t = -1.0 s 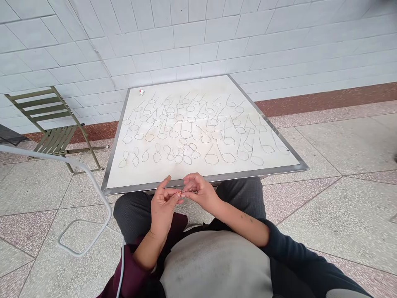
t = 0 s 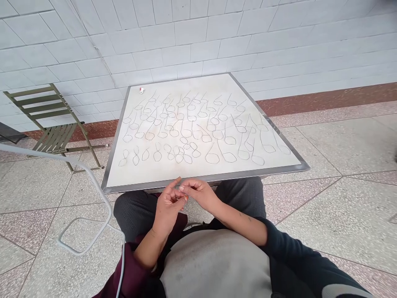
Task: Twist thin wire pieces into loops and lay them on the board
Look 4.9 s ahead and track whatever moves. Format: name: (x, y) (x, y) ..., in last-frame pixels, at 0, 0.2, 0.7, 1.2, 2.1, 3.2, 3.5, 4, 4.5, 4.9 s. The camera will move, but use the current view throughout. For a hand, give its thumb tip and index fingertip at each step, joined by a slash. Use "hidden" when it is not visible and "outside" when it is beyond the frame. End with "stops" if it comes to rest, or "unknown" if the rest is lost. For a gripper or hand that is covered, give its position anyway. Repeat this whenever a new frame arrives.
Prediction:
thin twisted wire loop: (184, 193) (184, 190) (182, 192) (178, 192) (175, 195) (124, 181) (121, 179) (122, 176) (119, 178) (124, 175)
left hand: (188, 197)/(181, 179) (183, 194)/(176, 177) (183, 195)/(177, 178) (175, 191)/(166, 175) (172, 190)/(163, 177) (131, 179)/(118, 171) (127, 178)/(117, 166) (125, 175)/(123, 164) (111, 179)/(111, 173) (155, 198)/(160, 197)
right hand: (181, 187)/(182, 194) (184, 183)/(182, 186) (180, 188)/(177, 187) (181, 196)/(181, 193) (177, 204)/(174, 192) (181, 201)/(176, 192) (180, 204)/(176, 197) (179, 205)/(175, 202) (180, 207)/(176, 205) (183, 206)/(178, 204)

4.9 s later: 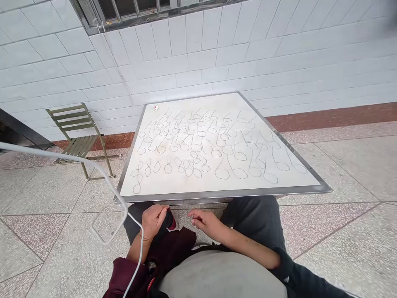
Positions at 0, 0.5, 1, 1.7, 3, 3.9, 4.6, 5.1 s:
thin wire loop with long tail: (222, 170) (222, 170) (223, 167) (210, 184) (199, 200) stops
left hand: (165, 209)/(169, 209) (168, 209)/(171, 211) (183, 205)/(188, 208) (193, 197)/(194, 189) (189, 199)/(196, 197) (195, 204)/(199, 201) (201, 209)/(201, 202) (194, 203)/(194, 195)
right hand: (192, 220)/(187, 217) (219, 185)/(213, 183) (227, 166)/(226, 170) (218, 189)/(215, 189) (202, 203)/(201, 204) (209, 193)/(202, 192) (209, 194)/(203, 192) (210, 193)/(204, 189)

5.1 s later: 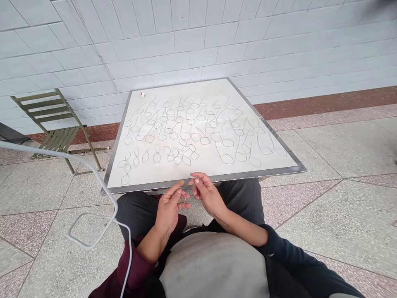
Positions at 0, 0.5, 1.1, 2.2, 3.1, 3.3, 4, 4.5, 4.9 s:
thin wire loop with long tail: (188, 188) (187, 189) (185, 191) (182, 192) (182, 192) (182, 192) (181, 191) (182, 194) (182, 195)
left hand: (182, 190)/(182, 183) (182, 190)/(186, 187) (186, 193)/(188, 187) (183, 193)/(175, 180) (180, 192)/(173, 180) (180, 192)/(174, 180) (180, 191)/(174, 182) (182, 193)/(175, 183) (182, 192)/(179, 183)
right hand: (197, 180)/(192, 176) (197, 177)/(191, 179) (191, 190)/(178, 179) (191, 190)/(182, 192) (184, 186)/(180, 189) (184, 185)/(178, 190) (183, 189)/(179, 188) (180, 192)/(180, 194) (183, 193)/(184, 195)

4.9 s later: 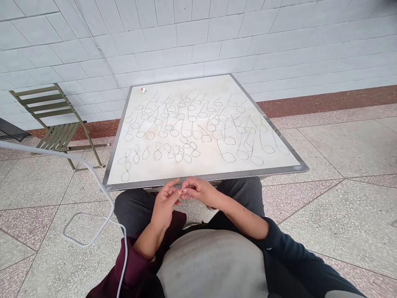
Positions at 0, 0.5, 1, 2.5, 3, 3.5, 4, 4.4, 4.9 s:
left hand: (182, 190)/(179, 181) (184, 191)/(179, 180) (180, 190)/(178, 181) (172, 185)/(182, 181) (179, 189)/(187, 185) (181, 190)/(181, 180) (175, 187)/(171, 174) (173, 188)/(167, 175) (172, 187)/(167, 175)
right hand: (183, 191)/(184, 193) (184, 189)/(183, 192) (184, 187)/(184, 188) (188, 181)/(183, 181) (184, 184)/(181, 188) (184, 186)/(179, 188) (179, 191)/(179, 185) (178, 190)/(181, 192) (179, 186)/(180, 188)

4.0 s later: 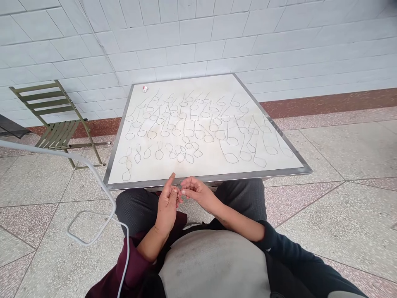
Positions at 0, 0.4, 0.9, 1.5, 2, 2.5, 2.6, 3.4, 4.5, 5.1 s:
left hand: (177, 188)/(173, 175) (175, 189)/(169, 175) (174, 188)/(169, 175) (175, 189)/(170, 177) (180, 192)/(174, 177) (181, 192)/(175, 178) (181, 192)/(175, 178) (168, 186)/(161, 176) (166, 188)/(162, 177) (170, 188)/(165, 180)
right hand: (182, 191)/(181, 186) (181, 191)/(183, 193) (182, 187)/(182, 189) (183, 187)/(184, 188) (186, 183)/(184, 188) (186, 183)/(181, 185) (185, 185)/(182, 185) (179, 188)/(178, 187) stops

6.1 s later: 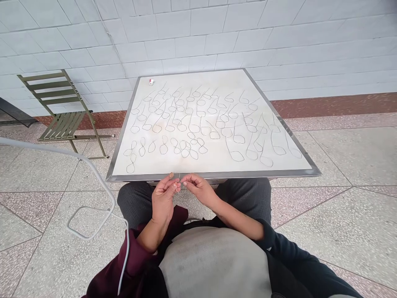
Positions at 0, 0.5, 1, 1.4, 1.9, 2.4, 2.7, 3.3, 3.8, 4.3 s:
thin wire loop with long tail: (181, 181) (181, 181) (179, 182) (180, 181) (179, 183) (178, 186) (178, 184) (178, 184) (175, 180) (152, 173)
left hand: (176, 184)/(172, 175) (176, 183)/(172, 175) (176, 184)/(172, 177) (177, 183)/(173, 177) (176, 183)/(171, 176) (176, 183)/(171, 174) (175, 183)/(169, 173) (177, 183)/(172, 175) (169, 180)/(167, 173) (154, 180)/(145, 173)
right hand: (184, 183)/(181, 183) (183, 183)/(181, 183) (183, 183)/(181, 183) (183, 183)/(180, 183) (183, 183)/(181, 185) (181, 187)/(180, 192) (182, 185)/(179, 187) (181, 186)/(180, 187) (179, 183)/(177, 182) (158, 176)/(158, 173)

